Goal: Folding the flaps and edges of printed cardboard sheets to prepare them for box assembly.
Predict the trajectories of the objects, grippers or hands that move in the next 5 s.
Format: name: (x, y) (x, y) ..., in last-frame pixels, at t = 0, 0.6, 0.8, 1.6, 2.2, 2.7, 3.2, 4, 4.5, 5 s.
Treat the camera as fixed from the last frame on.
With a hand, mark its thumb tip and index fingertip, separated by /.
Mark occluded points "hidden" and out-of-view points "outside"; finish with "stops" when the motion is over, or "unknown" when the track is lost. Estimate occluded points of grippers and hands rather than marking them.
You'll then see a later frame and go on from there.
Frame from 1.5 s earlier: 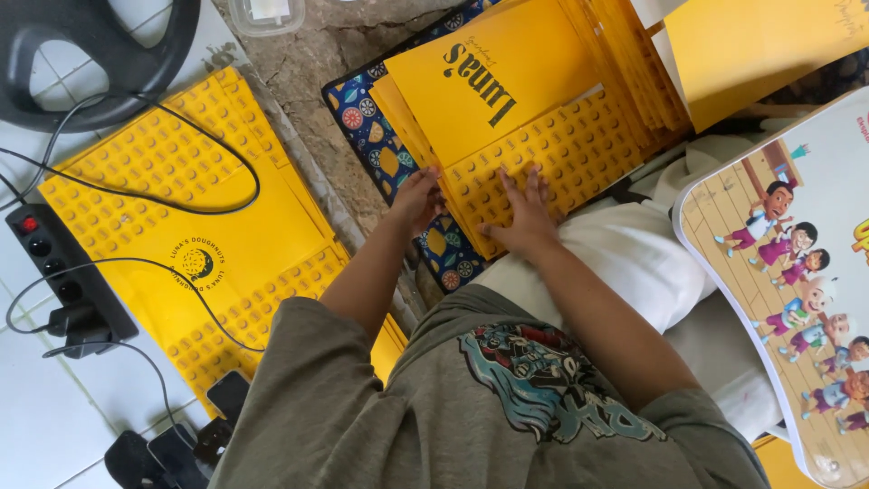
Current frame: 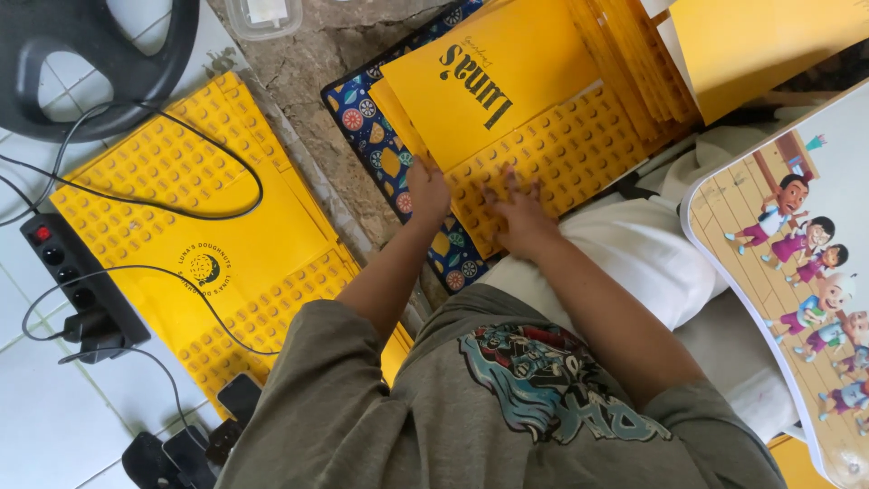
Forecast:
folded yellow Luna's cardboard box: (516, 115) (513, 126) (518, 122) (519, 111) (524, 106) (523, 104) (584, 138) stops
left hand: (434, 169)/(416, 157) (450, 159)/(410, 142) (465, 152)/(427, 124) (458, 143)/(419, 102) (450, 125)/(408, 81) (445, 105)/(401, 76) (486, 71)/(464, 35) (861, 316)/outside outside outside/(860, 460)
right hand: (486, 235)/(484, 203) (491, 252)/(485, 214) (484, 252)/(482, 214) (454, 244)/(467, 199) (489, 250)/(477, 203) (468, 241)/(471, 203) (498, 221)/(510, 172) (843, 377)/outside outside outside

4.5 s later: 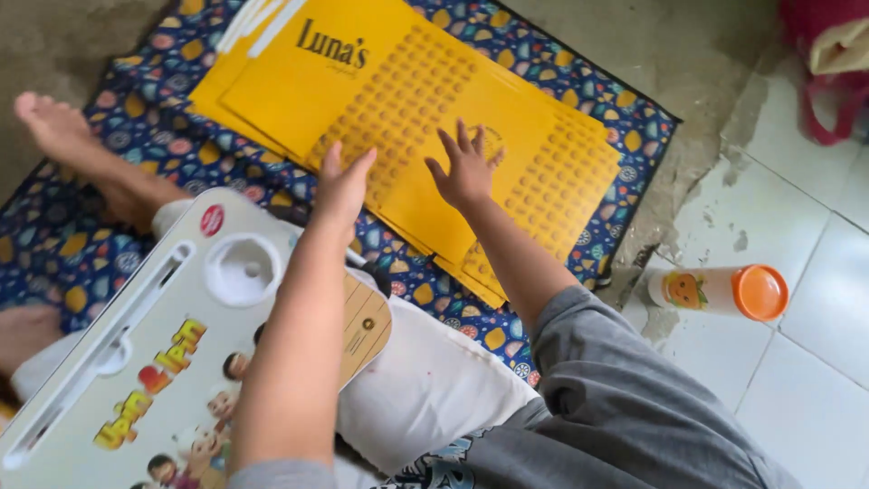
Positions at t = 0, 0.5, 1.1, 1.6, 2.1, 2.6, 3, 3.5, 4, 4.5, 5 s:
flat yellow cardboard sheet with white back: (414, 122) (429, 110) (424, 110) (426, 116) (463, 114) (194, 339) outside (106, 488) (100, 471) (85, 472) outside
left hand: (374, 147)/(337, 143) (346, 151)/(365, 175) (343, 143)/(359, 174) (340, 158)/(362, 168) (372, 165)/(397, 166) (4, 373)/outside outside outside outside outside outside
right hand: (428, 161)/(438, 132) (464, 175)/(474, 154) (494, 134)/(529, 86) (518, 116)/(532, 87) (536, 52)/(539, 26) (195, 481)/(187, 468) (284, 474)/(283, 476) (306, 424)/(297, 418) (291, 411)/(282, 414) (260, 421)/(247, 403) (269, 449)/(263, 439)

